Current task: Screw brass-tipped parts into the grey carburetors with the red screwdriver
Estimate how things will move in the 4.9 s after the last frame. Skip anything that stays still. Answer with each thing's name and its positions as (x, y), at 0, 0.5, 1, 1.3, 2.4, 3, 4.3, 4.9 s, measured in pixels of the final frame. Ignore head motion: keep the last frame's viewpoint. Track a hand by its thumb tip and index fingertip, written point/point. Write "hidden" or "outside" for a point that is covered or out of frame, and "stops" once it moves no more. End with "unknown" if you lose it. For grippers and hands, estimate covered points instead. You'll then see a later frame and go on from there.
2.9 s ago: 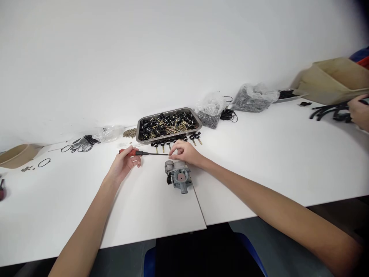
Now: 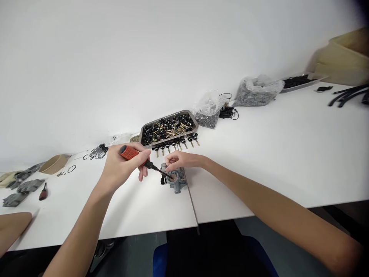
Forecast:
red-handled screwdriver: (144, 162) (159, 155) (150, 155) (146, 157) (136, 169) (143, 164) (143, 165) (145, 163)
left hand: (152, 152)/(149, 159) (169, 159)/(174, 152) (153, 159)/(158, 149) (154, 163)/(159, 152) (111, 158)/(162, 156) (144, 171)/(160, 149) (131, 152)/(167, 147) (147, 164)/(159, 158)

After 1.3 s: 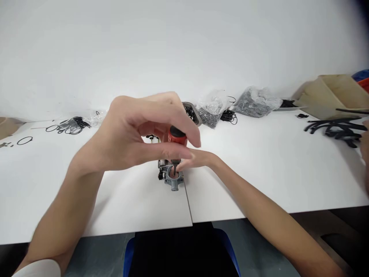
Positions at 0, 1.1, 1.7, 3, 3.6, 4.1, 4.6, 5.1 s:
red-handled screwdriver: (176, 145) (175, 162) (176, 154) (180, 156) (177, 153) (174, 159) (172, 167) (178, 153)

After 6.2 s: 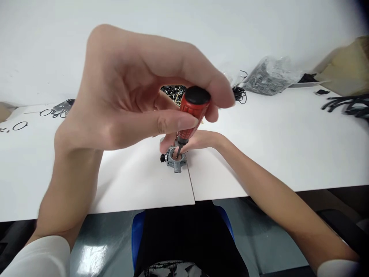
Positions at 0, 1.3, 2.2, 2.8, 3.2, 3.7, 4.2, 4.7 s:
red-handled screwdriver: hidden (194, 121) (188, 120) (189, 119) (190, 118) (188, 118) (189, 123) (187, 115)

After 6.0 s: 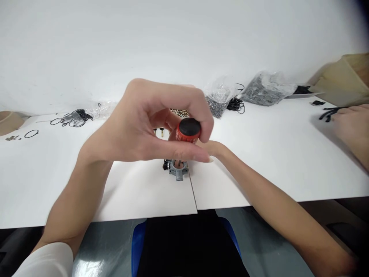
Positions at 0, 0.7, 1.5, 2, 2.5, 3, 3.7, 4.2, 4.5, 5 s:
red-handled screwdriver: (185, 140) (183, 142) (188, 137) (188, 133) (187, 136) (183, 136) (188, 136) (184, 143) (184, 138) (182, 133)
left hand: (210, 162)/(207, 145) (202, 167)/(194, 138) (195, 141)/(222, 130) (199, 136)/(230, 109) (202, 144)/(233, 114) (204, 155)/(218, 133) (199, 159)/(215, 140) (198, 170)/(194, 137) (195, 161)/(194, 134) (195, 148)/(218, 133)

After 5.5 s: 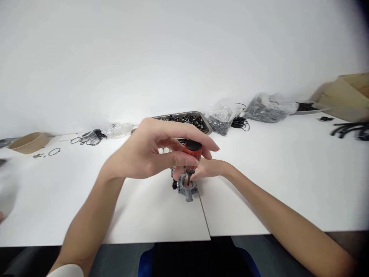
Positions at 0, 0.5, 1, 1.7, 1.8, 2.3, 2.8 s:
red-handled screwdriver: (192, 158) (191, 157) (191, 156) (192, 154) (193, 156) (188, 160) (184, 161)
left hand: (196, 162)/(217, 153) (211, 166)/(213, 140) (205, 162)/(210, 147) (215, 148)/(209, 163) (221, 147)/(199, 166) (227, 141)/(184, 167) (240, 161)/(174, 166)
right hand: (186, 182)/(179, 175) (187, 181)/(178, 172) (188, 181)/(186, 173) stops

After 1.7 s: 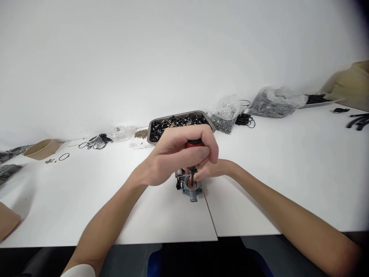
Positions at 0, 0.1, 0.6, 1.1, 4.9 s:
red-handled screwdriver: (193, 156) (193, 158) (189, 163) (185, 164) hidden
left hand: (216, 150)/(210, 164) (221, 149)/(200, 168) (226, 143)/(185, 169) (239, 163)/(176, 168) unknown

